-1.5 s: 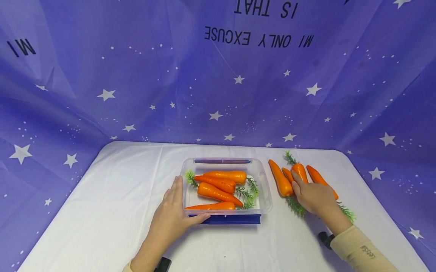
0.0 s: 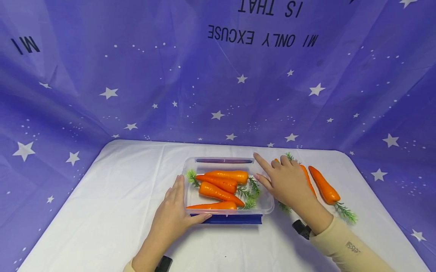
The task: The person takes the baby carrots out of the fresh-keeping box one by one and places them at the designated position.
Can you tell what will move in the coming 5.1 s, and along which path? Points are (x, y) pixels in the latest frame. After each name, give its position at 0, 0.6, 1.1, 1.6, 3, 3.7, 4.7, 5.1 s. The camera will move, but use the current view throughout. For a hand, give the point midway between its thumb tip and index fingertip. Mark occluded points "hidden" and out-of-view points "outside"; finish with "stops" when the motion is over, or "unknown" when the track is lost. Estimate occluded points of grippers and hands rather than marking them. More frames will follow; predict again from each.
orange carrot with green leaves: (215, 206) (215, 206) (215, 206) (213, 206) (214, 205) (217, 195) (254, 170) (282, 178)
right hand: (254, 167) (215, 195) (209, 202) (209, 204) (210, 204) (214, 196) (247, 169) (276, 176)

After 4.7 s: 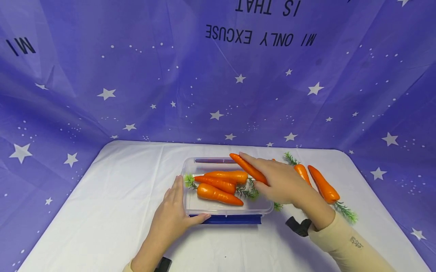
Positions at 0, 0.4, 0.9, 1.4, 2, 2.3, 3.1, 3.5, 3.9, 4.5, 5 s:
orange carrot with green leaves: (252, 170) (281, 179) (295, 206) (293, 217) (293, 223) (292, 223) (293, 225) (281, 239) stops
orange carrot with green leaves: (218, 195) (218, 195) (218, 195) (218, 195) (218, 195) (218, 195) (218, 195) (218, 195) (218, 195) (218, 195) (208, 190)
right hand: (246, 169) (275, 175) (287, 199) (287, 211) (288, 219) (288, 220) (286, 222) (286, 212) (252, 179) (212, 185) (206, 192)

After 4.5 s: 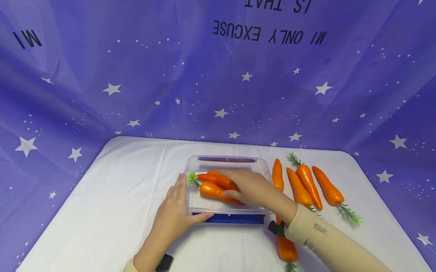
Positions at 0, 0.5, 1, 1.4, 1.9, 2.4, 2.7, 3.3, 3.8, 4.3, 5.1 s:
orange carrot with green leaves: (217, 193) (215, 192) (214, 193) (213, 196) (215, 196) (223, 189) (230, 186) (253, 177) (291, 195) (316, 221) (312, 230)
right hand: (216, 184) (209, 190) (208, 193) (207, 197) (209, 196) (214, 189) (221, 183) (241, 172) (279, 186) (306, 214) (302, 222)

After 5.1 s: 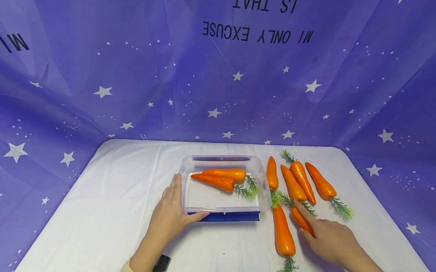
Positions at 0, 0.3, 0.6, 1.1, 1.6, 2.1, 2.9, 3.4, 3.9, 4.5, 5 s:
orange carrot with green leaves: (305, 224) (305, 224) (304, 223) (304, 224) (305, 226) (305, 227) (304, 236) stops
right hand: (295, 217) (294, 217) (295, 217) (295, 217) (298, 219) (298, 221) (277, 180) (230, 167) (209, 175) (200, 170) (204, 182)

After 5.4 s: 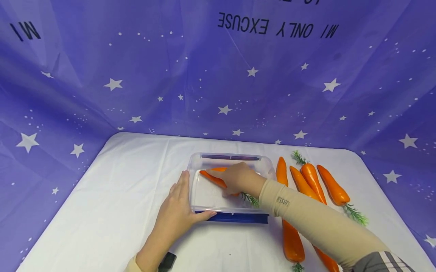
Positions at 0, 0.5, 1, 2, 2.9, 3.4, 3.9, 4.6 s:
dark orange carrot with green leaves: (218, 181) (219, 182) (218, 183) (238, 174) (329, 188) (363, 216) (358, 231) (357, 236)
right hand: (214, 184) (216, 182) (214, 183) (226, 172) (305, 183) (340, 209) (340, 222) (337, 231)

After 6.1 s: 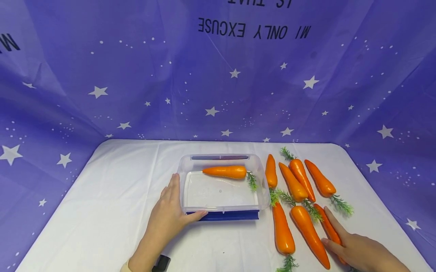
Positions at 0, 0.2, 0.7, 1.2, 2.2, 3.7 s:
dark orange carrot with green leaves: (331, 230) (332, 231) (330, 244) (330, 244) (330, 244) hidden
right hand: (324, 231) (325, 231) (325, 199) (276, 164) (217, 156) (217, 177)

